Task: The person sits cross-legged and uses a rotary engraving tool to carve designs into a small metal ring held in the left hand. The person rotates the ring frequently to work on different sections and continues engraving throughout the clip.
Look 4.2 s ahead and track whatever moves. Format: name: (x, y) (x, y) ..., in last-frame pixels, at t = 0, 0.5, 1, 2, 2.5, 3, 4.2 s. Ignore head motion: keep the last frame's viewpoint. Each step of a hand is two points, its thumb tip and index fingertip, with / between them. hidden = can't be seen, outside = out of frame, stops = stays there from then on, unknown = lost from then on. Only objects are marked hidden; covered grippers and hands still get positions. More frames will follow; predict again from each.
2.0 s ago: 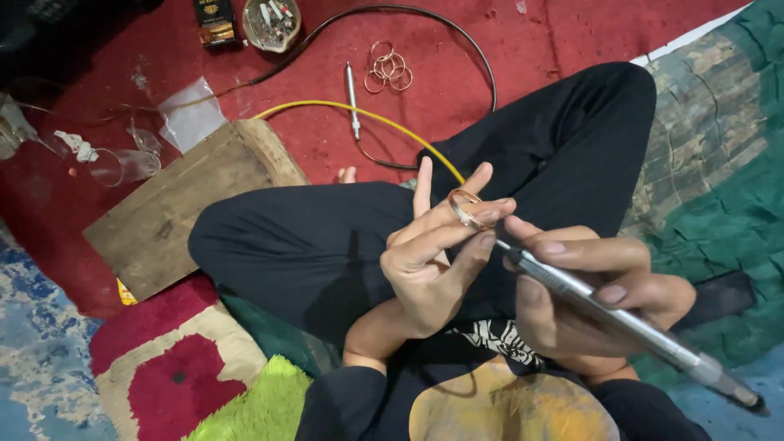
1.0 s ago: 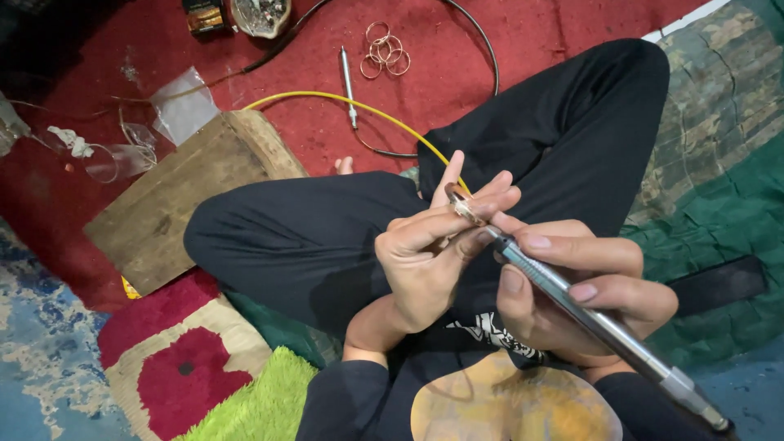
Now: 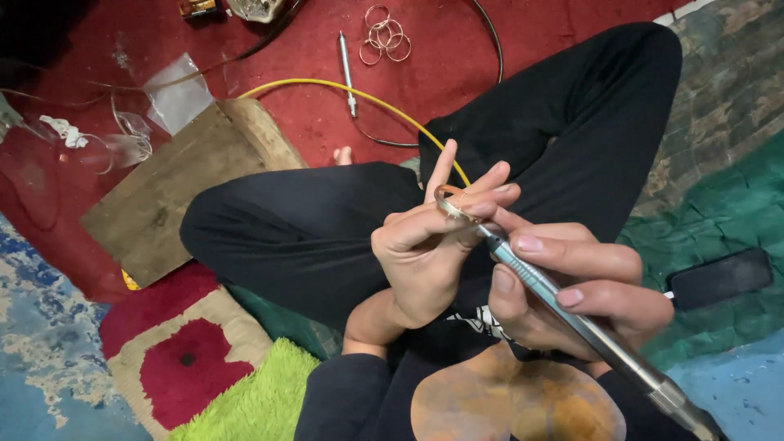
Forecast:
copper-gold metal ring: (453, 203) (459, 198) (465, 191) (469, 185) (469, 186) (468, 185) (462, 192)
silver rotary engraving tool: (592, 331) (590, 324) (590, 318) (592, 308) (592, 308) (587, 304) (578, 306)
right hand: (500, 276)/(580, 299) (501, 272)/(581, 292) (507, 269)/(583, 291) (513, 265)/(586, 279) (510, 263)/(589, 280) (513, 264)/(587, 278) (507, 267)/(577, 283)

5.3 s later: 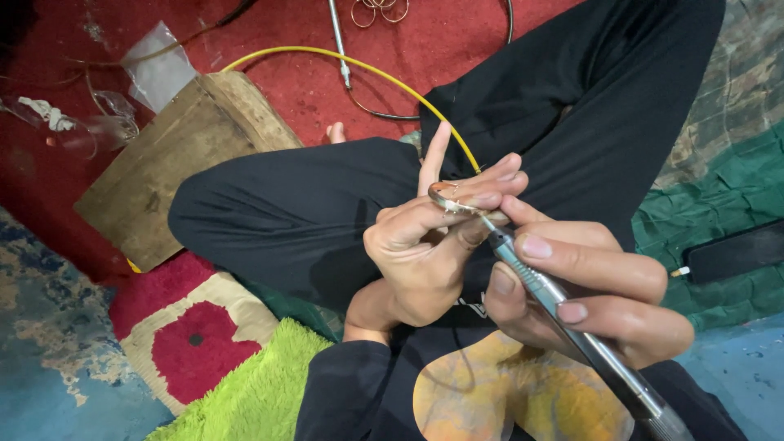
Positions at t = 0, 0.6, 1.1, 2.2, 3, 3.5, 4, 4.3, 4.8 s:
copper-gold metal ring: (451, 197) (453, 197) (454, 197) (460, 189) (470, 183) (475, 179) (478, 177) (479, 177) (485, 175)
silver rotary engraving tool: (581, 331) (581, 331) (584, 330) (587, 325) (593, 325) (590, 321) stops
left hand: (492, 223)/(504, 204) (493, 224)/(505, 209) (497, 215)/(507, 202) (491, 216)/(506, 207) (505, 217)/(513, 207) (505, 223)/(490, 226) (501, 216)/(506, 220) stops

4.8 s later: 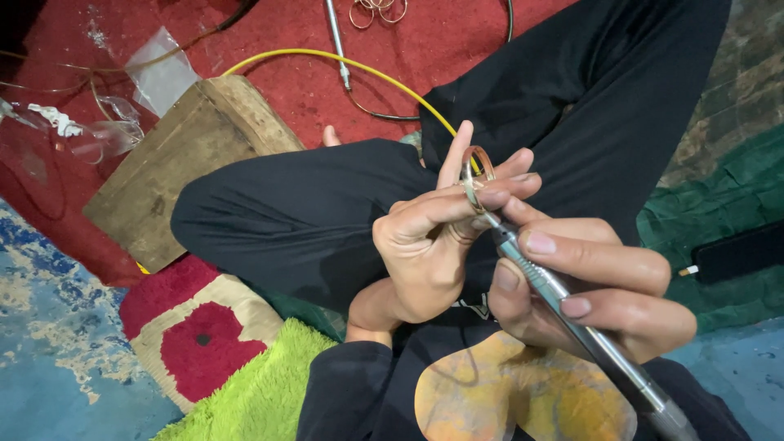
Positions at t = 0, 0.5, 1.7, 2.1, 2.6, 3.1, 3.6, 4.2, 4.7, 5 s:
copper-gold metal ring: (478, 178) (481, 177) (481, 175) (481, 173) (492, 171) (497, 155) (568, 180) (512, 241) (486, 187) (476, 180)
silver rotary engraving tool: (586, 325) (587, 323) (587, 323) (585, 319) (627, 302) (567, 235) (656, 243) (601, 283) (693, 185) (669, 212)
left hand: (493, 222)/(497, 224) (498, 221)/(500, 217) (491, 213)/(510, 190) (494, 211)/(506, 190) (502, 210)/(521, 182) (497, 230)/(517, 145) (544, 271)/(574, 211) (511, 269)/(494, 236) (501, 230)/(459, 165) (484, 213)/(428, 161)
right hand: (508, 274)/(589, 303) (507, 276)/(588, 300) (508, 269)/(591, 296) (509, 271)/(588, 292) (567, 259)/(635, 275) (518, 203)/(555, 218) (612, 177)/(655, 220) (531, 240)/(572, 263) (684, 173)/(645, 137) (594, 183)/(621, 169)

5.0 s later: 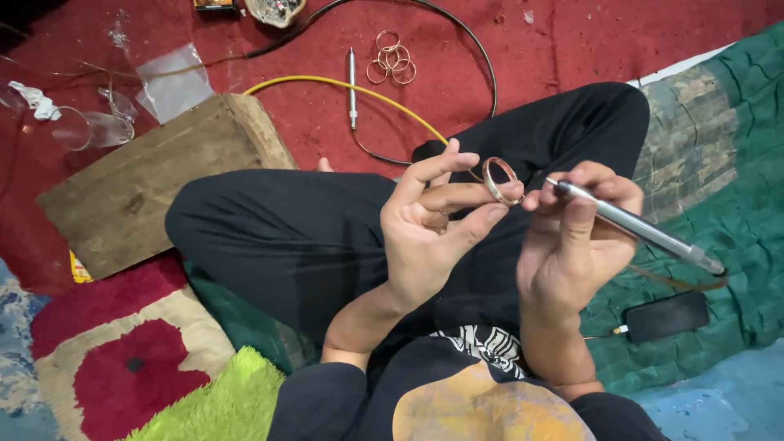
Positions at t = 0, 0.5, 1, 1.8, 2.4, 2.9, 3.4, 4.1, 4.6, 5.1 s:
copper-gold metal ring: (501, 181) (491, 195) (484, 212) (488, 206) (498, 202) (504, 197) (508, 194) stops
silver rotary engraving tool: (633, 224) (648, 272) (590, 335) (580, 330) (577, 330) (580, 323) (583, 319) (593, 313) (588, 309) (582, 310)
left hand: (503, 209)/(466, 161) (505, 226)/(464, 186) (506, 238)/(461, 207) (506, 239)/(444, 187) (508, 240)/(446, 181) (506, 238)/(450, 177) (505, 235)/(451, 171) (507, 230)/(462, 170) stops
right hand: (583, 198)/(597, 195) (574, 232)/(637, 247) (521, 279)/(589, 305) (516, 276)/(584, 305) (518, 277)/(586, 308) (519, 275)/(587, 300) (522, 272)/(590, 299) (533, 269)/(594, 291) (526, 264)/(589, 289) (521, 264)/(585, 288)

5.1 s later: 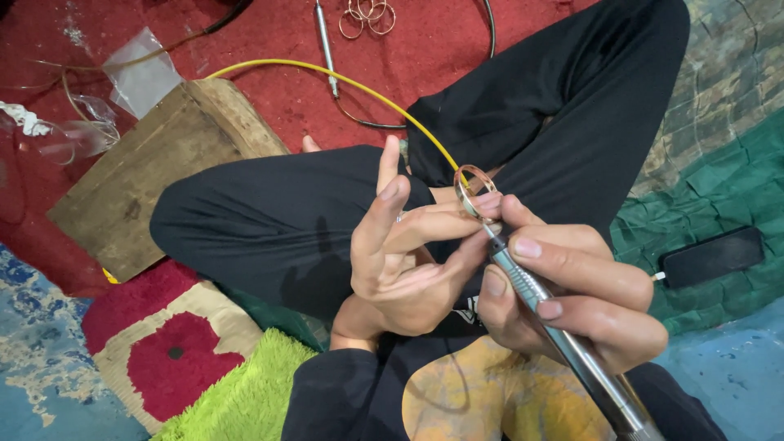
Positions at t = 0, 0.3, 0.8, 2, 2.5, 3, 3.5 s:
silver rotary engraving tool: (565, 333) (568, 331) (572, 331) (580, 326) (576, 323) (570, 319) (558, 311)
left hand: (485, 232)/(396, 188) (481, 231)/(395, 185) (487, 231)/(402, 188) (488, 223)/(396, 177) (490, 219)/(394, 169) (497, 223)/(394, 176) (492, 219)/(408, 184)
right hand: (494, 277)/(569, 306) (499, 278)/(573, 304) (505, 278)/(579, 304) (510, 268)/(583, 295) (507, 267)/(578, 291) (503, 265)/(574, 286) (495, 254)/(564, 282)

